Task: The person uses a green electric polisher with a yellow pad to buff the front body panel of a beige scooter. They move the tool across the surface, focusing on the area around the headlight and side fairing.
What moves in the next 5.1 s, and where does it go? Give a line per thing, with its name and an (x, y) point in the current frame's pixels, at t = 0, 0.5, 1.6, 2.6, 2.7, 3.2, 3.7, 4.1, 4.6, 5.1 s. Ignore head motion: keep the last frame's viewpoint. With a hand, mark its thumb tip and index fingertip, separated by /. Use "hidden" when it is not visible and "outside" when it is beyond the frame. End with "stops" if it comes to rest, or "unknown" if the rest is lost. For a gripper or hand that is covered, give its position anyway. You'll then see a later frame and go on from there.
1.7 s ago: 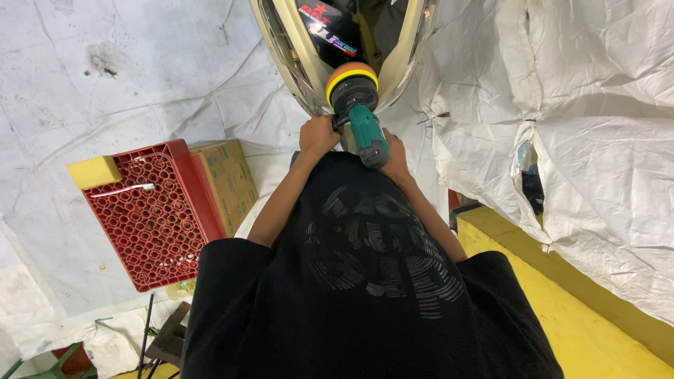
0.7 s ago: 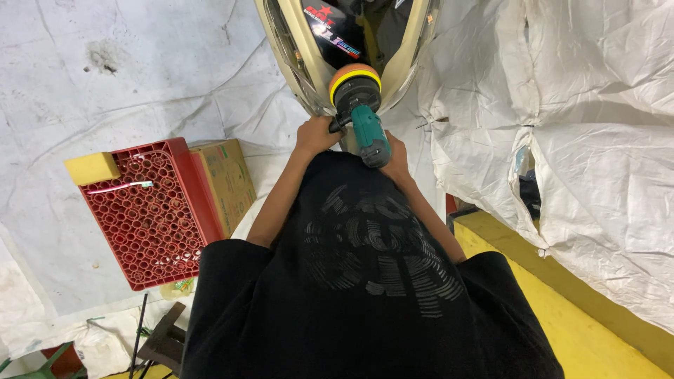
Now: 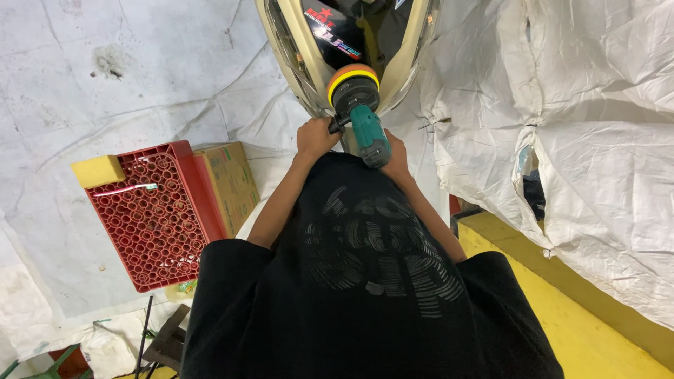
green electric polisher with yellow and orange pad: (360, 113) (361, 112) (362, 112) (364, 117) (364, 119) (364, 123) (363, 119) (366, 118) (372, 104) (375, 92)
left hand: (334, 132)/(329, 134) (335, 132)/(329, 135) (335, 131)/(331, 137) (338, 134)/(334, 138) (338, 136)/(333, 139) (335, 139)/(330, 144) (337, 135)/(331, 140) (339, 136)/(334, 138) (349, 131)/(341, 132) (354, 124)/(344, 123)
right hand: (367, 144)/(373, 135) (367, 148)/(375, 135) (368, 148)/(380, 131) (367, 149)/(374, 134) (367, 151)/(371, 138) (365, 152)/(370, 143) (361, 148)/(368, 142) (361, 147)/(370, 143) (380, 133)/(389, 117) (382, 119)/(388, 114)

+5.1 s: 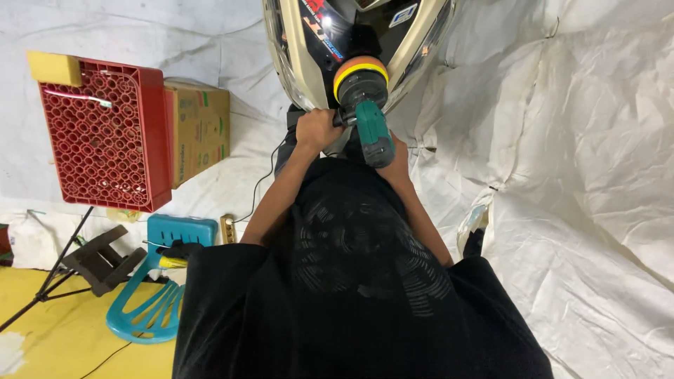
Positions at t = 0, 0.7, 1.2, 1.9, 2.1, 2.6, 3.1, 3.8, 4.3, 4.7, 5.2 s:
green electric polisher with yellow and orange pad: (366, 108) (364, 111) (364, 111) (370, 109) (369, 109) (368, 105) (365, 116) (364, 134) (369, 138) stops
left hand: (338, 129)/(329, 124) (334, 129)/(329, 124) (332, 124)/(329, 121) (338, 122)/(331, 120) (337, 121)/(330, 119) (336, 122)/(333, 115) (333, 132)/(329, 126) (334, 148)/(328, 151) (347, 158)/(340, 161) (347, 157)/(344, 159) (347, 157)/(346, 159)
right hand: (362, 139)/(370, 135) (359, 147)/(368, 129) (356, 146)/(364, 132) (351, 144)/(358, 133) (350, 143)/(357, 133) (352, 146)/(360, 139) (355, 151)/(362, 146) (368, 167)/(375, 161) (381, 172)/(389, 162) (383, 173)/(392, 160) (385, 174)/(394, 159)

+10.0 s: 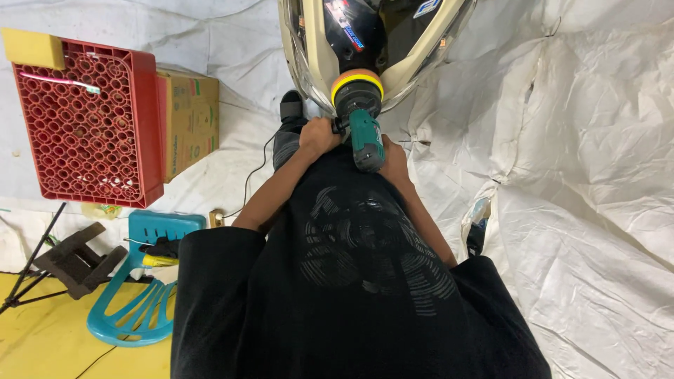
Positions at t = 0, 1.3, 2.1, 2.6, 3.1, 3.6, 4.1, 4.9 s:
green electric polisher with yellow and orange pad: (360, 117) (351, 117) (346, 114) (350, 114) (351, 113) (353, 112) (357, 114) (362, 115)

